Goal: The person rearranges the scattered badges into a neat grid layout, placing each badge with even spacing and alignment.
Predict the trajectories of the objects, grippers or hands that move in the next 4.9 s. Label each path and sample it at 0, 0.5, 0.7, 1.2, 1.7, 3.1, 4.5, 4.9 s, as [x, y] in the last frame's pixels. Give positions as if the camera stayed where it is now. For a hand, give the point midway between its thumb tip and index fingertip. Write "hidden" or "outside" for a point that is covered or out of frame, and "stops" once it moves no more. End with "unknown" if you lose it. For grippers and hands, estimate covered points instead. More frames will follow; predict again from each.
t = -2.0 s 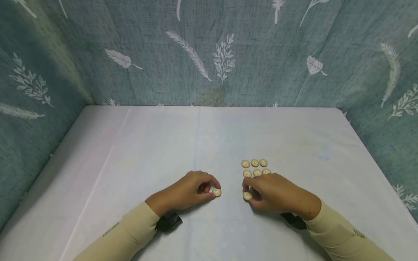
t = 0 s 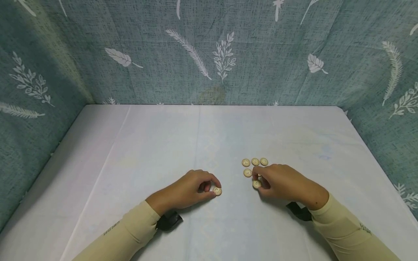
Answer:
round cream button badge: [217, 191] [218, 191] [218, 191] [217, 191] [217, 191] [220, 192] [238, 189] [244, 188]
left hand: [213, 191] [213, 191] [213, 191] [213, 192] [213, 191] [214, 192] [233, 189] [239, 188]

